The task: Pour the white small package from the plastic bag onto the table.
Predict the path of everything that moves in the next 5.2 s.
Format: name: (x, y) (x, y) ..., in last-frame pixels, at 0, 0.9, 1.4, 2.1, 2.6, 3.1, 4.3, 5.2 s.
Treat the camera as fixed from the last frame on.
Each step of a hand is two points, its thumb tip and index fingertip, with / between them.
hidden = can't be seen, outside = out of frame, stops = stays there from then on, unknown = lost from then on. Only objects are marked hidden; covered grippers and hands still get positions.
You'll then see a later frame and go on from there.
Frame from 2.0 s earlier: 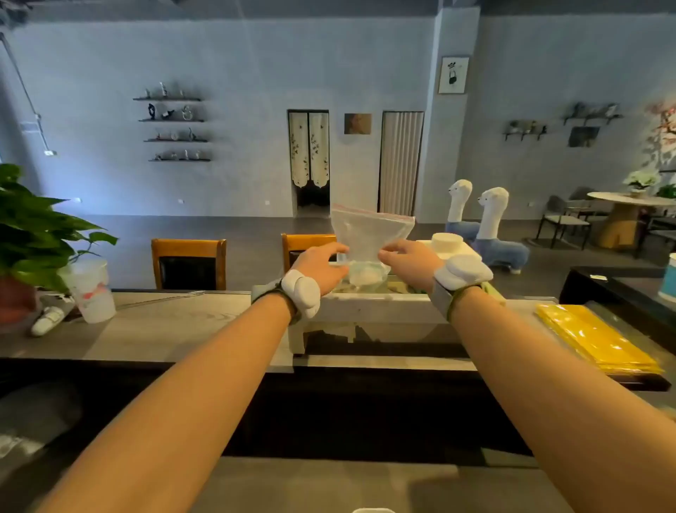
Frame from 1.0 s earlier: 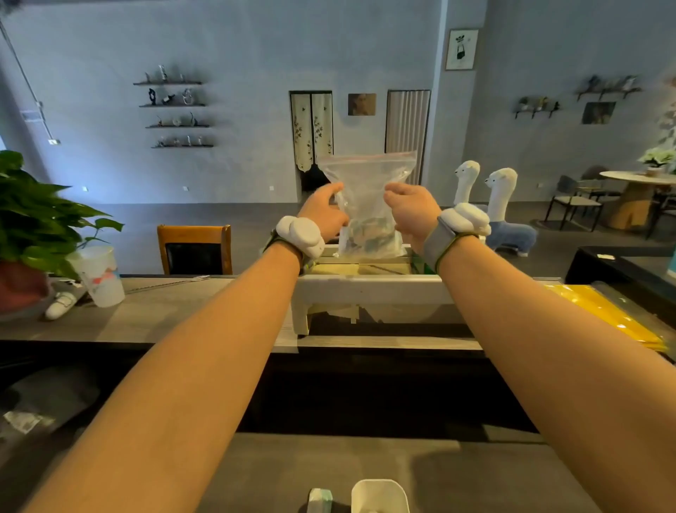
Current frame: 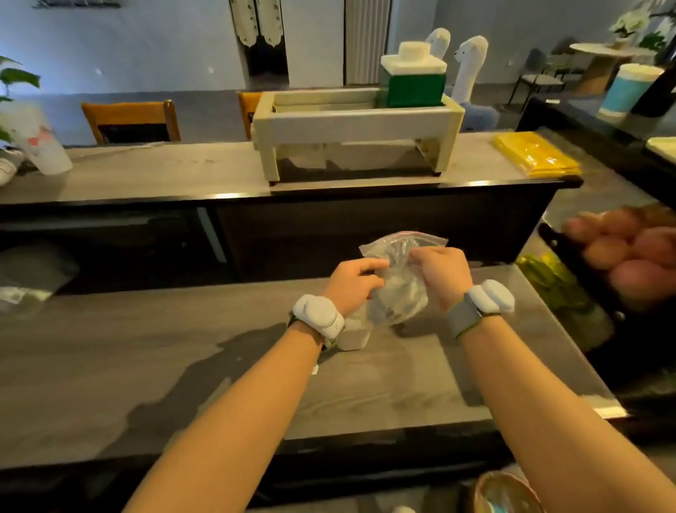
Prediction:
clear plastic zip bag: (398, 278) (403, 342) (407, 348) (409, 348) (410, 354) (407, 347) (441, 325) (444, 319)
left hand: (378, 281)/(388, 262) (369, 338)/(382, 348) (402, 333)/(402, 350) (411, 325)/(395, 336) (398, 323)/(406, 305) (388, 310)/(397, 302) (413, 326)/(421, 354) (416, 330)/(412, 329)
right hand: (412, 256)/(415, 269) (407, 334)/(408, 326) (405, 337)/(402, 334) (414, 333)/(418, 331) (421, 341)/(416, 322) (431, 341)/(438, 347) (459, 342)/(456, 367) (450, 307)/(453, 330)

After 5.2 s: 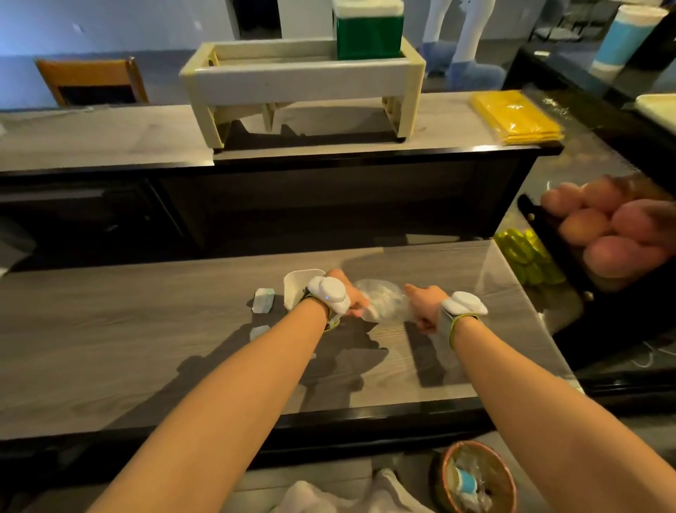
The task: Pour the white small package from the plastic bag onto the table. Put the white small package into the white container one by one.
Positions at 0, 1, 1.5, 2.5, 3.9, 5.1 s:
clear plastic zip bag: (382, 300) (386, 239) (447, 316) (465, 329) (476, 311) (476, 311)
left hand: (366, 310)/(361, 309) (363, 204)/(367, 214) (418, 297)/(423, 290) (426, 292)/(435, 293) (265, 275)/(292, 286) (270, 296)/(271, 291)
right hand: (407, 285)/(410, 309) (421, 211)/(415, 228) (471, 280)/(470, 295) (447, 285)/(451, 278) (298, 262)/(303, 268) (321, 280)/(327, 290)

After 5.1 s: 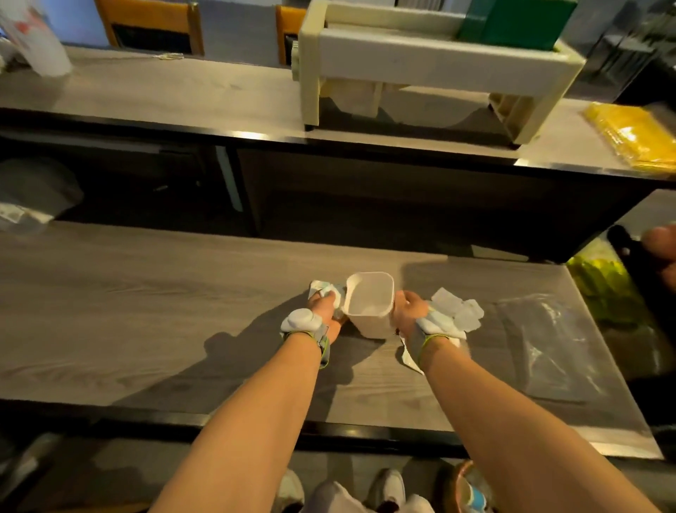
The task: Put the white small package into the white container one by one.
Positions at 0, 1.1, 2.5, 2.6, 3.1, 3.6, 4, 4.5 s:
small white packet: hidden (318, 292) (281, 319) (283, 321) hidden hidden hidden hidden
small white packet: (320, 338) (320, 338) (309, 316) (305, 326) (286, 315) hidden hidden hidden
stack of small white packets: (324, 292) (278, 312) (266, 320) (269, 323) (284, 315) (358, 268) (427, 272) (416, 275)
left hand: (335, 294)/(334, 287) (278, 303)/(277, 311) (268, 317)/(273, 309) (268, 322)/(275, 311) (280, 297)/(298, 307) (352, 264)/(359, 261) (425, 269)/(423, 263) (414, 271)/(414, 267)
right hand: (397, 287)/(396, 296) (308, 297)/(309, 292) (312, 318)/(312, 329) (311, 327)/(312, 331) (297, 317)/(295, 309) (408, 281)/(399, 281) (440, 342)/(435, 331) (459, 315)/(453, 317)

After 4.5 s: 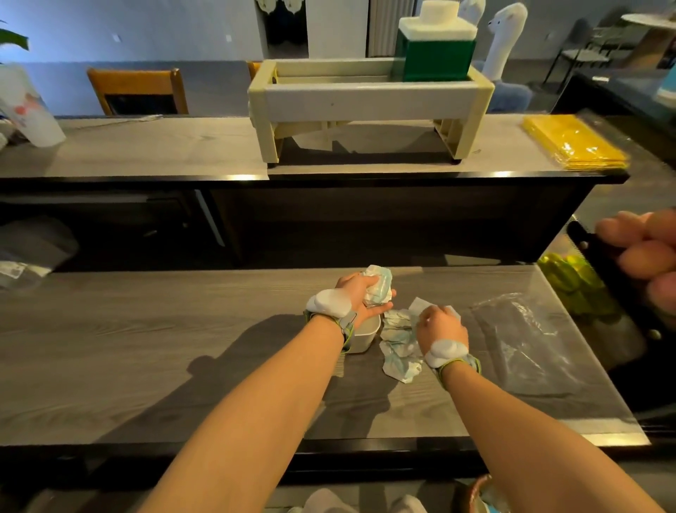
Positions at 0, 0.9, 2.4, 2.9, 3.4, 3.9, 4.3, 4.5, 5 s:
stack of small white packets: (377, 286) (342, 280) (342, 327) stops
left hand: (376, 282)/(378, 279) (336, 264)/(340, 276) (331, 316)/(328, 320) (331, 323)/(336, 326) (319, 313)/(317, 312) (306, 348)/(312, 356) (358, 368)/(362, 375) (361, 366)/(362, 376) (366, 357)/(372, 368)
right hand: (427, 319)/(423, 323) (348, 260)/(357, 259) (346, 321)/(348, 317) unknown

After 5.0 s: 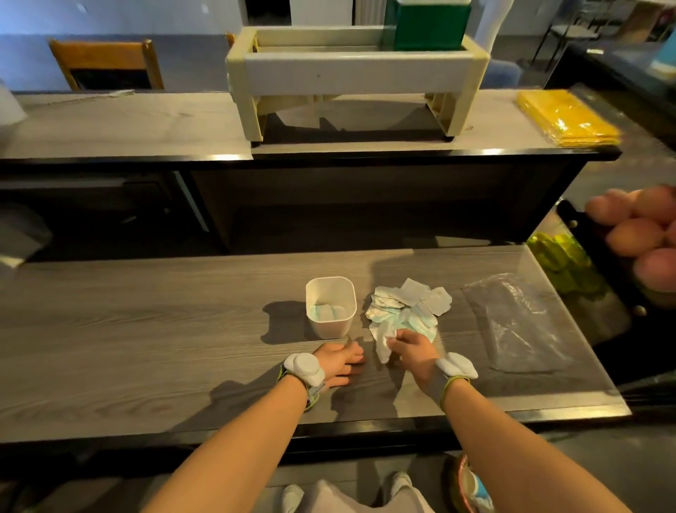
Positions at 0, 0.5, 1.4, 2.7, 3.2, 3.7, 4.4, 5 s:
stack of small white packets: (383, 344) (360, 354) (357, 355) (339, 361) (341, 360) (369, 355) (361, 365) (357, 366)
left hand: (359, 341)/(365, 352) (360, 359)/(362, 354) (354, 340)/(355, 349) (341, 355)/(341, 351) (346, 353)/(345, 349) (374, 352)/(370, 346) (367, 364)/(361, 357) (357, 353)/(360, 357)
right hand: (387, 345)/(387, 348) (407, 354)/(403, 324) (375, 350)/(375, 360) (368, 348)/(380, 354) (377, 345)/(383, 347) (414, 331)/(418, 330) (417, 355)/(421, 339) (360, 358)/(372, 368)

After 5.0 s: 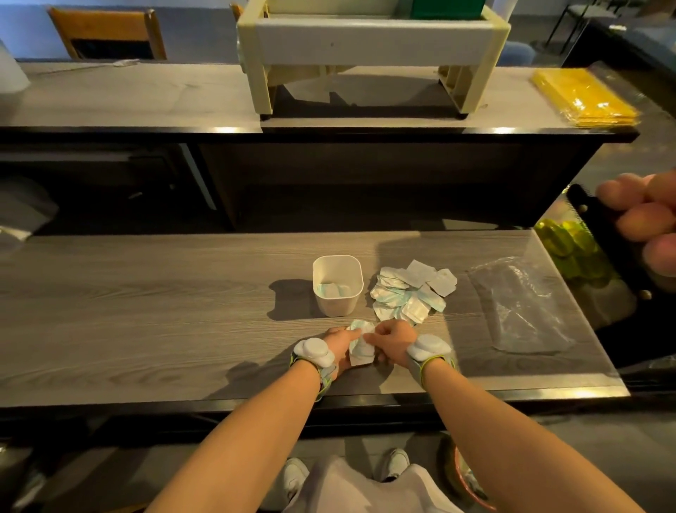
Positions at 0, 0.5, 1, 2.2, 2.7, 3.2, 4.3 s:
stack of small white packets: (361, 343) (393, 325) (391, 258) (329, 289) (327, 282) stops
left hand: (362, 331)/(364, 335) (391, 307)/(382, 308) (384, 228)/(386, 239) (318, 278)/(319, 283) (309, 273)/(306, 280) (317, 323)/(319, 329) (386, 306)/(389, 308)
right hand: (365, 335)/(377, 345) (398, 321)/(400, 321) (389, 256)/(389, 260) (327, 281)/(332, 281) (338, 256)/(334, 257) (399, 316)/(399, 290) (407, 302)/(402, 296)

